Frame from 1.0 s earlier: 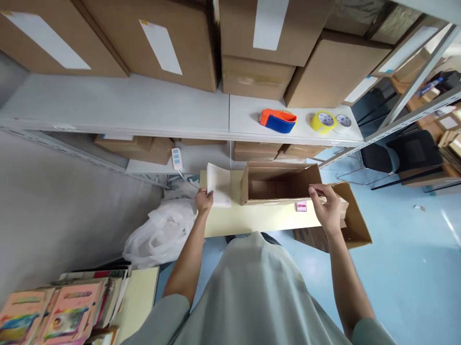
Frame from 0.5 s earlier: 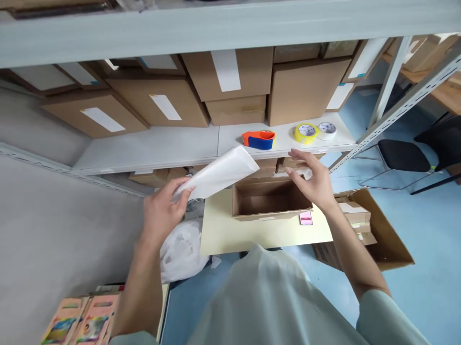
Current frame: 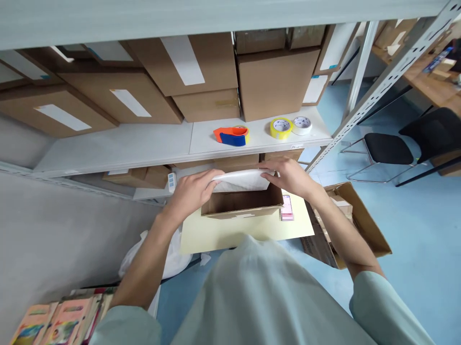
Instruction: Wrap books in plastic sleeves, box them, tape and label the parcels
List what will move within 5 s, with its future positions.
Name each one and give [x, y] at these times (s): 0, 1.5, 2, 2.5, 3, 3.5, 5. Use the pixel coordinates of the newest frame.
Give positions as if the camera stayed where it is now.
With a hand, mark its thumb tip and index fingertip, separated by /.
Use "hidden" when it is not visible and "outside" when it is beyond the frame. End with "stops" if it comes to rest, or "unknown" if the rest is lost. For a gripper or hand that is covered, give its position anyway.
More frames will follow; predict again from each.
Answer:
white plastic-wrapped book: [240, 180] [241, 205] [241, 205] [241, 205] [241, 205] hidden hidden
brown cardboard box with white labels: [242, 201] [240, 190] [226, 197] [214, 200] [216, 205] [219, 202] [223, 207]
left hand: [218, 179]/[223, 176] [210, 199]/[204, 191] [190, 210]/[189, 213] [181, 216]/[179, 215] [194, 229]/[192, 207] [193, 209]/[192, 198] [194, 187]/[199, 188]
right hand: [263, 174]/[253, 167] [279, 189]/[283, 185] [265, 201]/[267, 208] [249, 174]/[257, 169] [244, 174]/[254, 173] [246, 194]/[256, 187] [251, 173]/[256, 164]

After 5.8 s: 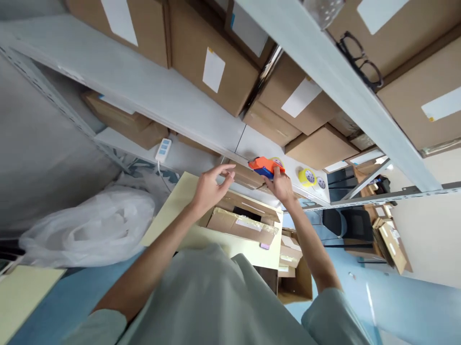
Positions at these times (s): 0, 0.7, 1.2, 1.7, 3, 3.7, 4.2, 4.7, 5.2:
brown cardboard box with white labels: [241, 219] [241, 219] [241, 219] [241, 219] [241, 219] [230, 222] [238, 221] stops
orange and blue tape dispenser: [267, 168] [256, 191] [250, 194] [243, 214] [231, 202] [231, 211] [245, 216] [249, 222] [250, 223]
left hand: [233, 174]/[235, 167] [221, 190]/[227, 184] [217, 193]/[221, 187] [218, 200]/[216, 204] [216, 206]/[211, 206] [218, 225]/[227, 206] [218, 220]/[223, 208] [217, 219]/[221, 207] [216, 211]/[209, 206]
right hand: [261, 175]/[270, 167] [250, 203]/[255, 184] [243, 205]/[247, 191] [237, 224]/[250, 212] [220, 197]/[245, 206] [220, 208]/[246, 216] [236, 213]/[258, 220] [241, 219]/[256, 223] [245, 224]/[255, 225]

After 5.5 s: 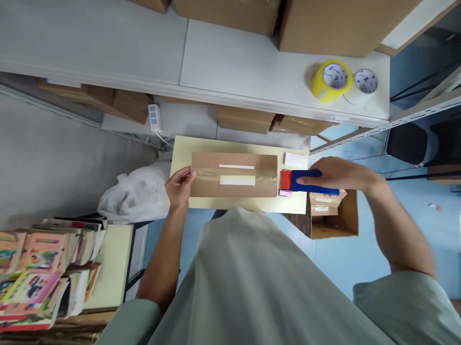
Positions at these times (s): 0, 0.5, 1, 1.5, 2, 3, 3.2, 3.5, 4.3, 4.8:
brown cardboard box with white labels: [234, 174] [230, 173] [228, 173] [233, 170] [218, 160] [216, 176] stops
orange and blue tape dispenser: [304, 181] [299, 177] [288, 179] [283, 170] [276, 172] [270, 220] [271, 215] [271, 204] [275, 212] [278, 221]
left hand: [195, 171]/[190, 168] [193, 170]/[189, 167] [191, 171]/[190, 169] [203, 165]/[197, 171] [188, 169]/[180, 169] [197, 211]/[180, 199] [217, 204]/[202, 189] [250, 192]/[241, 176] [265, 220]/[263, 215] [270, 232]/[270, 227]
right hand: [295, 181]/[322, 187] [294, 177]/[307, 179] [281, 183]/[286, 182] [283, 172]/[285, 176] [276, 175]/[272, 176] [264, 227]/[272, 224] [267, 222]/[274, 219] [267, 211]/[273, 205] [274, 219]/[277, 208] [279, 233]/[278, 215]

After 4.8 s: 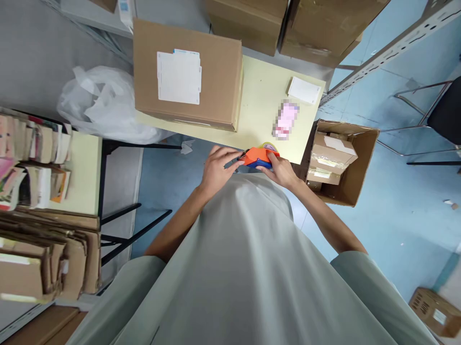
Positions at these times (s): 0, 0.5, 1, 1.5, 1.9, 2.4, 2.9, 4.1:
brown cardboard box with white labels: [187, 77] [187, 77] [187, 77] [187, 77] [187, 77] [187, 77] [191, 79] [216, 79]
orange and blue tape dispenser: [259, 157] [254, 166] [254, 156] [268, 150] [267, 141] [269, 140] [269, 144] [285, 151]
left hand: [243, 160]/[245, 155] [231, 165]/[231, 163] [234, 149]/[233, 150] [225, 137]/[222, 139] [223, 126]/[221, 128] [219, 132]/[215, 135] [225, 109]/[227, 116] [217, 122]/[208, 118]
right hand: [256, 168]/[262, 154] [251, 177]/[257, 163] [252, 163]/[261, 149] [267, 156]/[278, 146] [264, 145]/[275, 136] [264, 147]/[275, 141] [262, 151]/[269, 147] [280, 158]/[285, 152]

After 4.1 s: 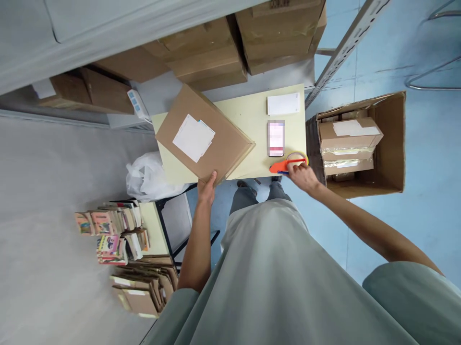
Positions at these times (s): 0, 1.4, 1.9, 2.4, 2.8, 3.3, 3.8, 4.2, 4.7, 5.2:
brown cardboard box with white labels: [204, 135] [192, 141] [193, 145] [194, 149] [198, 147] [199, 157] [193, 150] [197, 148] [198, 148] [195, 153]
orange and blue tape dispenser: [288, 165] [223, 173] [230, 181] [244, 181] [266, 146] [243, 171] [232, 176] [275, 155] [254, 152] [245, 126]
left hand: [216, 169]/[210, 166] [223, 126]/[192, 130] unknown
right hand: [285, 174]/[289, 165] [221, 183]/[217, 183] [233, 187]/[228, 184] [254, 184]/[249, 179] [270, 152]/[267, 148] [248, 178]/[244, 177] [228, 184]/[225, 181] [275, 164]/[277, 158] [249, 158]/[254, 155] [237, 133]/[252, 131]

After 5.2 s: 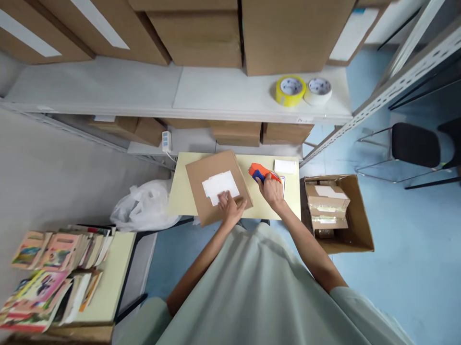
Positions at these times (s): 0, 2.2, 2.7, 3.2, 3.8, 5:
brown cardboard box with white labels: [218, 187] [206, 174] [202, 181] [207, 183] [223, 178] [220, 176]
orange and blue tape dispenser: [264, 174] [215, 95] stops
left hand: [245, 201]/[230, 189] [163, 163]/[181, 169] [184, 181]/[181, 187] [188, 179]/[188, 182] [198, 201]/[195, 200] [272, 172]/[273, 167]
right hand: [258, 178]/[267, 179] [252, 183]/[245, 183] [237, 176]/[243, 190] [233, 183]/[248, 196] [246, 206]/[248, 198] [290, 170]/[290, 169]

